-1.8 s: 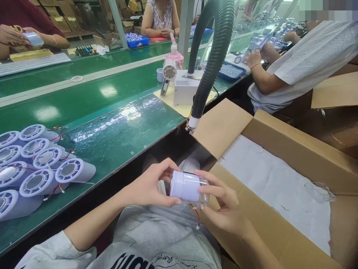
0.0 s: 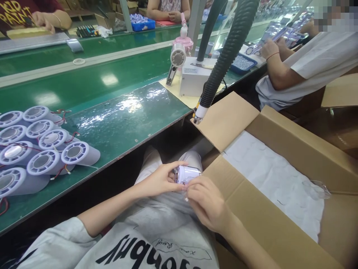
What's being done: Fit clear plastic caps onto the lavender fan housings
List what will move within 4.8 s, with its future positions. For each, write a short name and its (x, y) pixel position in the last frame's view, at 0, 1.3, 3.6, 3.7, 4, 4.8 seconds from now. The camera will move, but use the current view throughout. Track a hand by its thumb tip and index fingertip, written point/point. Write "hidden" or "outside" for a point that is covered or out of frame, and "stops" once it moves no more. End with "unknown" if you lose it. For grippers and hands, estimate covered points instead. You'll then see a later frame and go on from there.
lavender fan housing: (187, 175) (198, 184) (104, 76) stops
clear plastic cap: (195, 176) (181, 187) hidden hidden hidden hidden
lavender fan housing: (81, 154) (81, 154) (112, 157) (134, 166) (167, 181) (173, 168)
left hand: (188, 191)/(188, 165) (191, 209)/(195, 159) (109, 159)/(112, 148) (126, 154)/(141, 157) (175, 168)/(177, 173) (175, 180)/(177, 155)
right hand: (194, 196)/(186, 193) (210, 203)/(204, 170) unknown

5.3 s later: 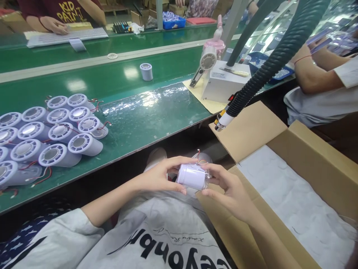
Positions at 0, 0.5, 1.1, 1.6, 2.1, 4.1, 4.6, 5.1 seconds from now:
lavender fan housing: (191, 176) (193, 180) (197, 182) (195, 179) (196, 185) hidden hidden hidden
clear plastic cap: (204, 179) (205, 181) (208, 184) (207, 181) (205, 187) hidden hidden hidden
white paper liner sheet: (292, 200) (292, 200) (292, 200) (292, 200) (292, 200) outside outside outside
thin clear plastic film: hidden hidden hidden hidden hidden (281, 184) (281, 184) (290, 204)
right hand: (201, 188)/(199, 169) (205, 181)/(200, 170) (208, 166)/(196, 190) (203, 194)/(201, 167) (200, 196)/(196, 173) outside unknown

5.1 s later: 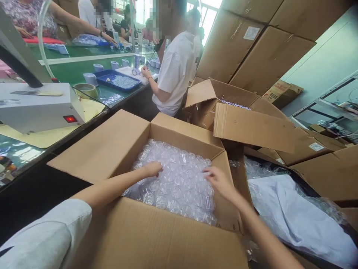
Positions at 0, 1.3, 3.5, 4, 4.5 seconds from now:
thin clear plastic film: (176, 179) (169, 183) (172, 174) (171, 178) (173, 178)
left hand: (164, 173)/(165, 170) (166, 152)/(163, 152) (158, 149)/(156, 147) (149, 165)/(148, 160) unknown
right hand: (206, 174)/(203, 172) (176, 162)/(176, 160) (200, 157)/(199, 159) (196, 188)/(194, 179) (197, 175)/(197, 173)

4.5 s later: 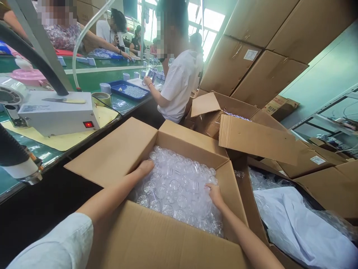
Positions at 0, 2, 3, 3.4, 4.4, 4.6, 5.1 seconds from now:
thin clear plastic film: (178, 187) (180, 186) (181, 180) (180, 180) (184, 182) (186, 178) (178, 174)
right hand: (202, 184)/(202, 183) (211, 182)/(212, 181) (207, 168)/(208, 165) (207, 173)/(208, 172) (204, 168)/(205, 167) (197, 161)/(198, 162) (197, 168)/(198, 165)

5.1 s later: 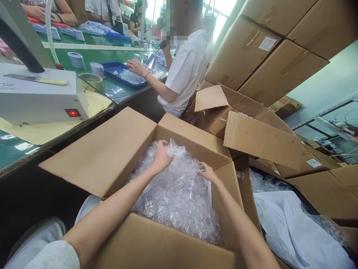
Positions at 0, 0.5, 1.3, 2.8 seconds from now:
left hand: (171, 155)/(172, 156) (176, 155)/(174, 154) (176, 157)/(172, 159) (179, 157)/(178, 155)

